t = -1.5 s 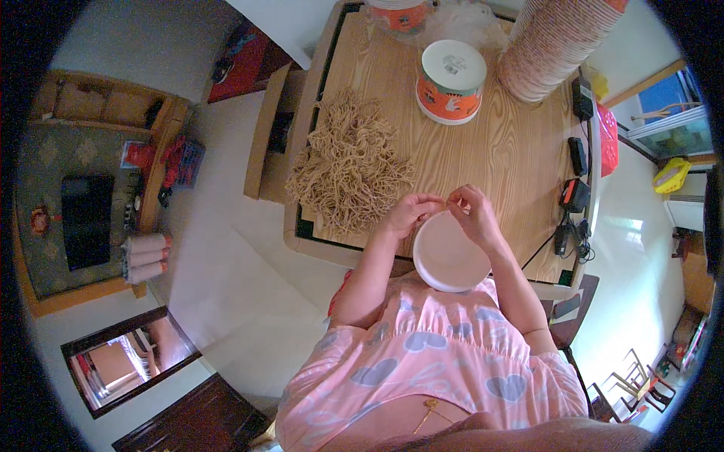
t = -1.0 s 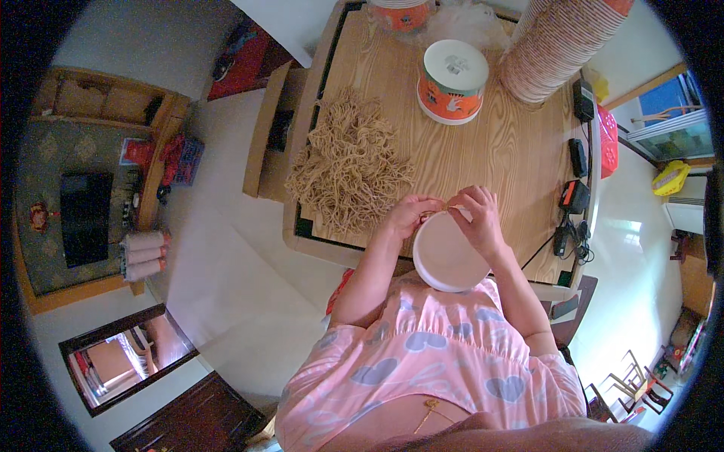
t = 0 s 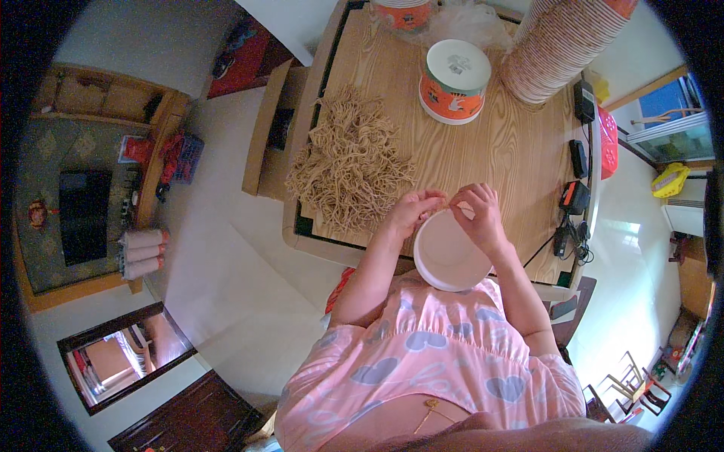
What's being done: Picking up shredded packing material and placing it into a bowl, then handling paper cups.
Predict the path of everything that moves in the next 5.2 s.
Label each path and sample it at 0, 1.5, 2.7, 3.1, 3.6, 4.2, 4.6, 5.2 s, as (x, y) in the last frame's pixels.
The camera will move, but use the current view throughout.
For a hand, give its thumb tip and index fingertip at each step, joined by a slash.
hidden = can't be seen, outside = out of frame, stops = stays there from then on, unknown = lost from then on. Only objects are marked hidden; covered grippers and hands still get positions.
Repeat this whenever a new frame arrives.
left hand: (438, 201)/(441, 199) (433, 197)/(434, 195) (428, 199)/(428, 192) (433, 201)/(432, 196) (431, 197)/(430, 194) (432, 198)/(432, 193) (440, 205)/(439, 197) (430, 195)/(429, 181)
right hand: (455, 207)/(457, 203) (448, 205)/(450, 203) (446, 203)/(448, 199) (447, 203)/(449, 199) (446, 202)/(450, 201) (446, 201)/(449, 197) (447, 204)/(452, 197) (442, 198)/(448, 196)

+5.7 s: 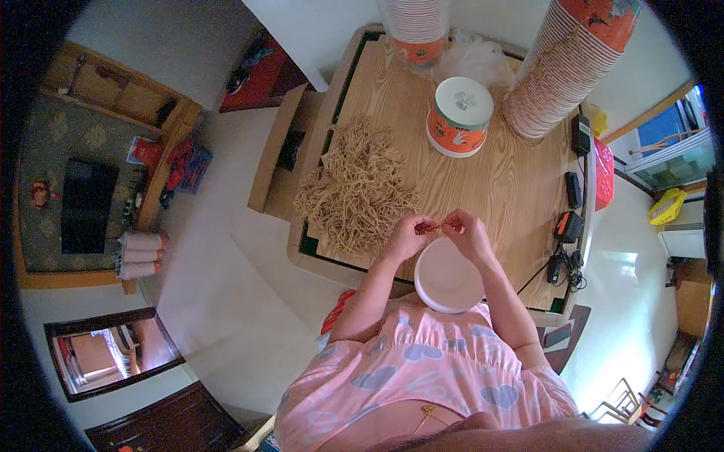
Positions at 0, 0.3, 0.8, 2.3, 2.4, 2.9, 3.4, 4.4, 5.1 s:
left hand: (435, 234)/(436, 225) (437, 225)/(437, 220) (436, 227)/(437, 224) (435, 211)/(432, 210) (435, 211)/(433, 211) (432, 213)/(431, 211) (436, 214)/(434, 213) (438, 212)/(438, 211) (440, 211)/(438, 208)

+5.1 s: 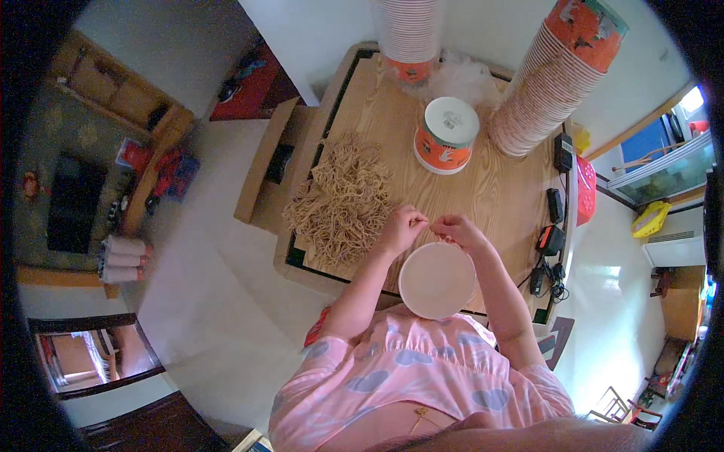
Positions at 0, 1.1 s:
short piece of tan twine: (430, 227) (436, 253)
left hand: (425, 225)/(423, 222) (429, 251)/(430, 248)
right hand: (434, 228)/(435, 233) (442, 265)/(445, 259)

